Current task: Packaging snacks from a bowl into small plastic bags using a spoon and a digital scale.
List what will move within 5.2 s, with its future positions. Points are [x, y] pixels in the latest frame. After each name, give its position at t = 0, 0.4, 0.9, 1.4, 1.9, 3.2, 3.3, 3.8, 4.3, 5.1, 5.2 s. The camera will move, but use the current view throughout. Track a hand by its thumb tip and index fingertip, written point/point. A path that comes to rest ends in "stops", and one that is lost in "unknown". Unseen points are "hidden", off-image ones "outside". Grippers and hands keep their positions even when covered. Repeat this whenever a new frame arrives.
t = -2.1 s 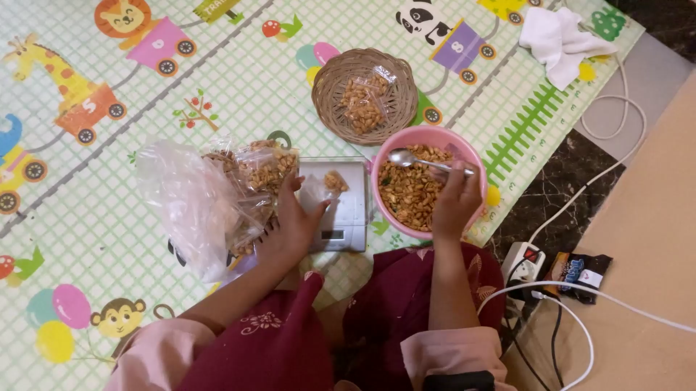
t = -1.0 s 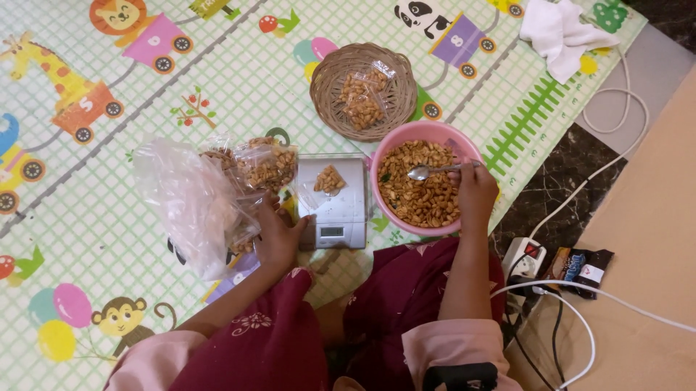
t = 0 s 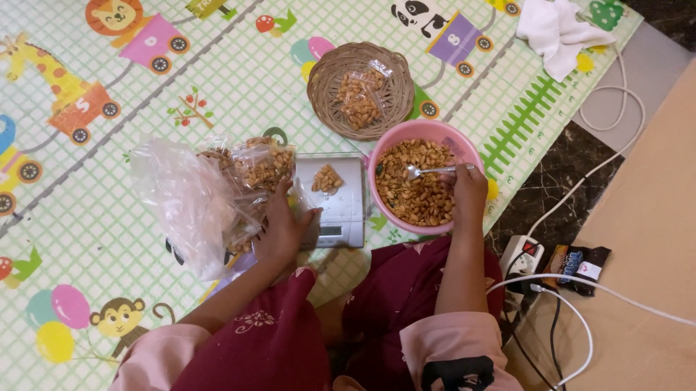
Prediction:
metal spoon: [435, 171] [423, 168] [367, 167] [362, 162] [455, 149] [420, 174] [417, 175] [414, 178] [421, 178] [421, 168] [417, 168]
left hand: [316, 205]/[291, 178] [320, 204]/[283, 168] [336, 189]/[299, 146] [337, 192]/[300, 148] [308, 227]/[265, 190] [309, 228]/[272, 192] [313, 227]/[277, 187] [310, 212]/[275, 178] [321, 206]/[295, 166] [325, 210]/[301, 169] [326, 203]/[301, 164]
right hand: [462, 163]/[452, 166] [451, 159]/[439, 162] [401, 165]/[388, 163] [389, 168]/[381, 159] [486, 163]/[475, 158] [442, 160]/[431, 175] [439, 163]/[426, 169] [442, 167]/[427, 170] [452, 164]/[436, 169] [455, 157]/[437, 161] [450, 155]/[433, 160]

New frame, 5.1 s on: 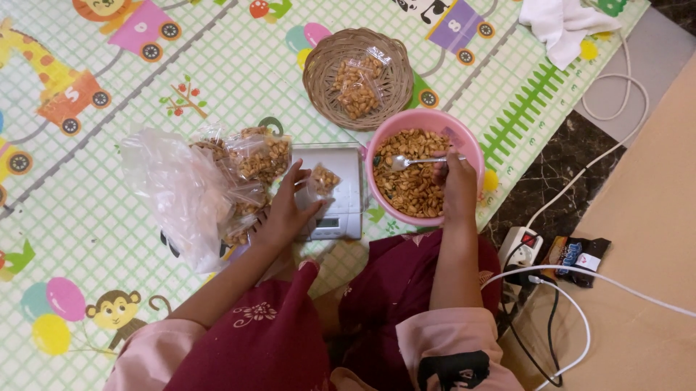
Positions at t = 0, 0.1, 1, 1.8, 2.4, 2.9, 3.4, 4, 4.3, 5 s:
metal spoon: [421, 161] [417, 161] [369, 154] [467, 152] [458, 163] [456, 160] [453, 172] [447, 180] stops
small clear zip bag of snacks: [319, 184] [318, 182] [324, 167] [315, 177] [315, 177] [315, 177] [311, 172] [338, 202] [348, 198] [340, 192]
left hand: [323, 204]/[298, 162] [324, 196]/[298, 156] [337, 177]/[312, 134] [303, 215]/[269, 180] [299, 211]/[273, 189] [300, 209]/[276, 190] [294, 186]/[293, 184] [330, 199]/[327, 171] [342, 204]/[336, 201] [332, 186]/[336, 186]
right hand: [456, 149]/[438, 153] [451, 146]/[433, 151] [396, 160]/[384, 154] [488, 154]/[483, 150] [476, 159]/[471, 156] [481, 156]/[469, 154] [478, 170]/[490, 171] [337, 208]/[339, 194] [343, 199]/[347, 190] [359, 183]/[359, 172]

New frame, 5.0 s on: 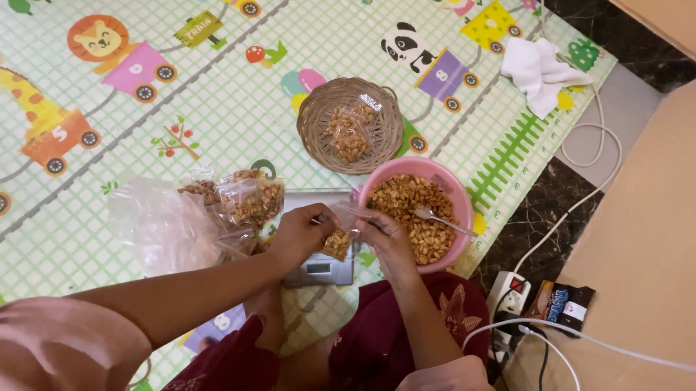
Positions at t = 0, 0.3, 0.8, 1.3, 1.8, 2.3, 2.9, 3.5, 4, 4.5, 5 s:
left hand: [331, 227]/[334, 227] [328, 232]/[333, 232] [332, 236]/[339, 231] [331, 237]/[337, 228] [333, 236]/[342, 216] [341, 237]/[348, 221] [347, 231]/[352, 217] [345, 229]/[349, 215] [341, 228]/[347, 214] [344, 227]/[346, 220] [347, 231]/[346, 225]
right hand: [357, 224]/[356, 212] [357, 221]/[361, 202] [351, 230]/[347, 221] [347, 231]/[351, 222] [387, 210]/[378, 219] [371, 243]/[379, 187] [374, 235]/[381, 227] [370, 236]/[380, 230] [364, 237]/[369, 195] [366, 228]/[389, 202] [358, 227]/[382, 228]

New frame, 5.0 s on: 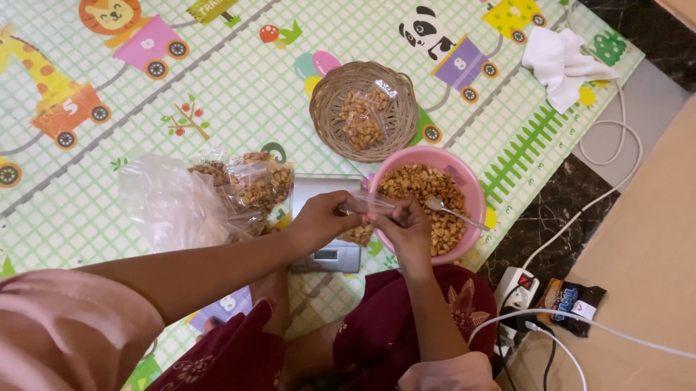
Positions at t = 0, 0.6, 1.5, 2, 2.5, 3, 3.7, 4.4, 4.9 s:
small clear zip bag of snacks: [360, 222] [361, 215] [361, 228] [362, 233] [360, 236] [362, 238] [359, 238] [365, 226] [366, 222]
left hand: [359, 220]/[359, 214] [358, 207]/[364, 205] [359, 207]/[369, 205] [361, 212]/[371, 211] [360, 217]/[372, 215] [365, 218]/[371, 223] [360, 220]/[362, 214] [358, 223]/[363, 220] [361, 217]/[357, 216]
right hand: [370, 217]/[395, 219] [368, 219]/[373, 205] [386, 208]/[409, 197] [388, 210]/[415, 192] [382, 218]/[405, 195] [380, 215]/[401, 190] [370, 217]/[394, 189] [372, 220]/[392, 198] [369, 222]/[393, 205]

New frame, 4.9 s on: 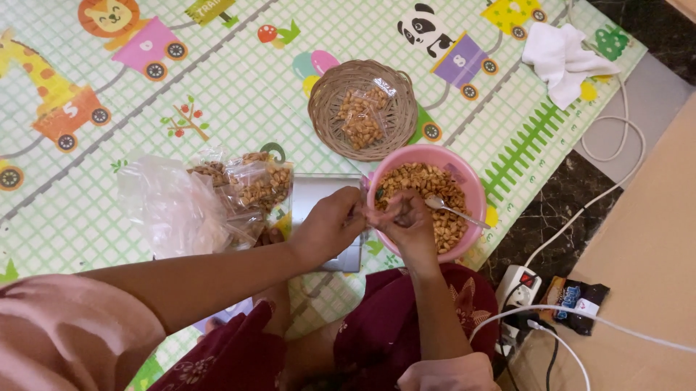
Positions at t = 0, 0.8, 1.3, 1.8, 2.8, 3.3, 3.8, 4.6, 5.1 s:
small clear zip bag of snacks: [365, 219] [350, 207] [356, 214] [353, 218] [355, 200] [356, 197] [358, 200] [360, 213] [360, 219]
left hand: [360, 215]/[356, 213] [345, 217]/[335, 205] [352, 229]/[348, 217] [349, 223]/[346, 222] [342, 227]/[343, 201] [341, 222]/[342, 201] [352, 218]/[348, 207] [355, 228]/[348, 216] [358, 226]/[353, 224]
right hand: [368, 220]/[393, 202] [352, 227]/[356, 211] [359, 214]/[362, 218] [361, 209]/[358, 207] [356, 226]/[360, 204] [357, 222]/[365, 195] [363, 213]/[365, 196] [360, 208]/[367, 212] [360, 211]/[361, 201]

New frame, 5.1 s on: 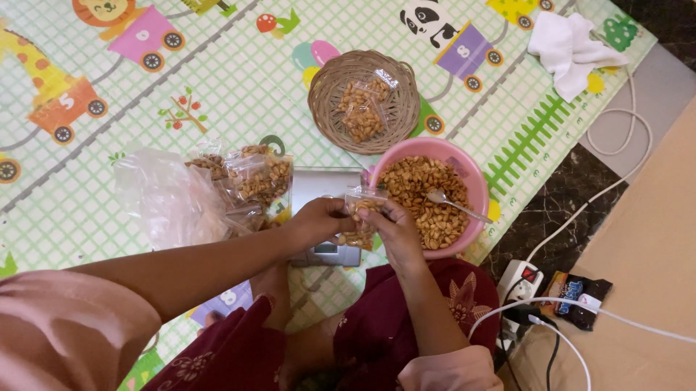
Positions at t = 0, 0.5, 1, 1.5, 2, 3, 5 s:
small clear zip bag of snacks: [360, 218] [358, 223] [356, 221] [352, 216] [352, 216] [357, 207] [373, 125]
left hand: [358, 226]/[353, 223] [358, 228]/[350, 227] [357, 223]/[349, 228] [351, 213]/[347, 214] [349, 218]/[346, 216] [349, 230]/[346, 211] [272, 343]/[253, 297]
right hand: [360, 210]/[361, 201] [361, 208]/[357, 199] [363, 203]/[361, 192] [366, 205]/[364, 198] [370, 201]/[367, 186] [356, 211]/[366, 192] [440, 229]/[437, 211]

